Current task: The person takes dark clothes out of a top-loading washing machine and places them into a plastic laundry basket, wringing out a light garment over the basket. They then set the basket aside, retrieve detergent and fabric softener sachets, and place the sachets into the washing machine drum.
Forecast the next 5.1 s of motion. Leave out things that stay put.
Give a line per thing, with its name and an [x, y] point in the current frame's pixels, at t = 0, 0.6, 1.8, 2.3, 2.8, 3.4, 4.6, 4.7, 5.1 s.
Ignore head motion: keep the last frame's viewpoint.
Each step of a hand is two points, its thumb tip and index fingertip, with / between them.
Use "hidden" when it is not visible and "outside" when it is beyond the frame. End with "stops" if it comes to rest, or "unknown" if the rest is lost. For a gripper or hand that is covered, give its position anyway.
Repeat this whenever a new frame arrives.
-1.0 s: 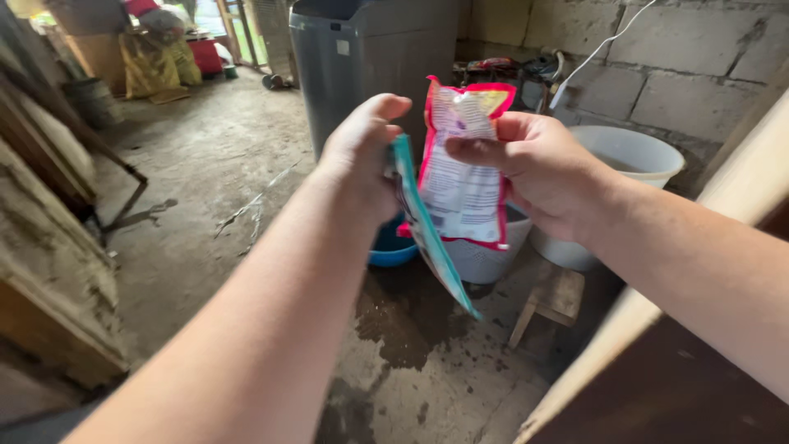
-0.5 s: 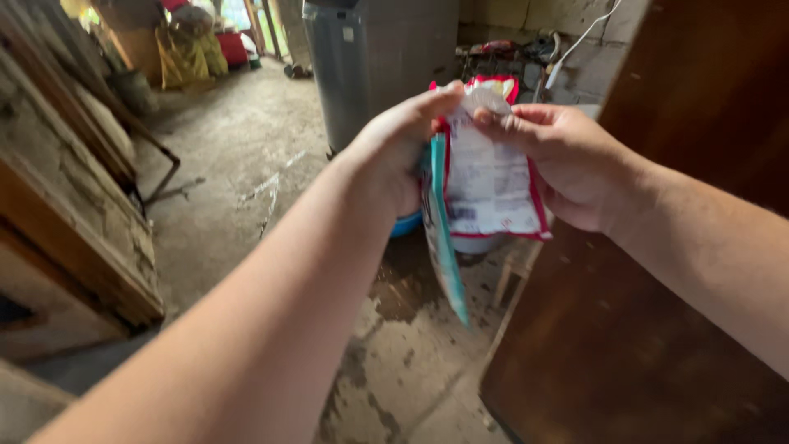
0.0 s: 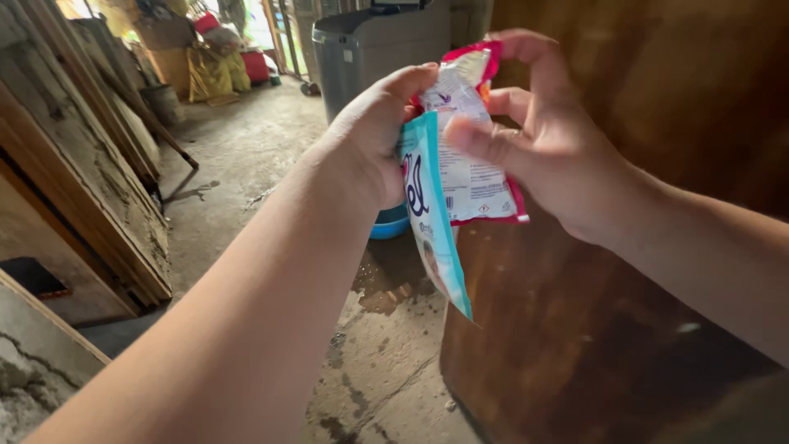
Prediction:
teal Del fabric softener sachet: [432, 212] [410, 260] [464, 102] [467, 100] [449, 94] [418, 126] [299, 225] [291, 197] [248, 145]
red and white detergent sachet: [475, 142] [414, 130] [427, 36] [429, 51] [412, 43] [368, 67] [237, 146] [225, 126] [206, 92]
blue-handled scissors: hidden hidden hidden hidden [473, 65] [577, 11] [366, 145] [342, 130] [289, 88]
left hand: [432, 64]/[453, 97] [356, 95]/[378, 112] [437, 53]/[423, 62] [445, 66]/[426, 78] [426, 55]/[409, 68] [385, 80]/[383, 92] [246, 164]/[251, 173] [247, 152]/[252, 161] [216, 106]/[211, 115]
right hand: [459, 131]/[485, 49] [397, 221]/[382, 200] [488, 37]/[484, 42] [478, 75]/[472, 70] [481, 77]/[479, 71] [610, 1]/[583, 16] [400, 112]/[411, 145] [383, 109]/[394, 138] [322, 75]/[316, 96]

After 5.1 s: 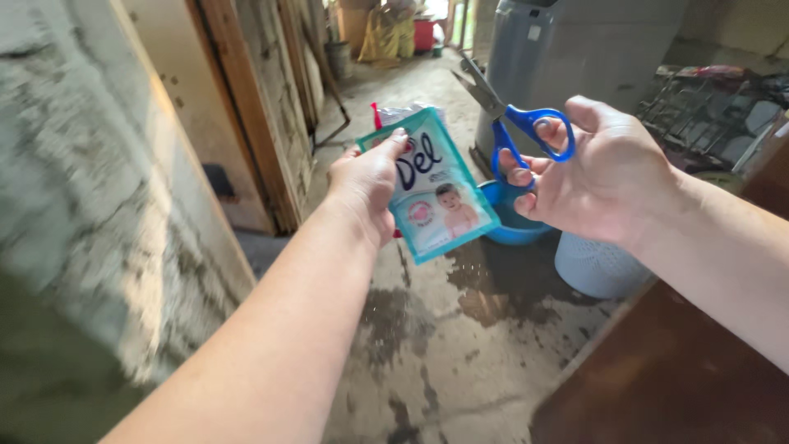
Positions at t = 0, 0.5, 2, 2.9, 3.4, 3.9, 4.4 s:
teal Del fabric softener sachet: [429, 185] [456, 114] [485, 13] outside outside outside [590, 1]
red and white detergent sachet: [397, 113] [446, 66] outside outside outside outside outside
blue-handled scissors: [513, 122] [496, 66] outside outside outside outside outside
left hand: [405, 133]/[394, 142] [444, 77]/[446, 85] outside outside outside outside outside
right hand: [567, 107]/[558, 141] [507, 71]/[499, 77] outside outside outside outside outside

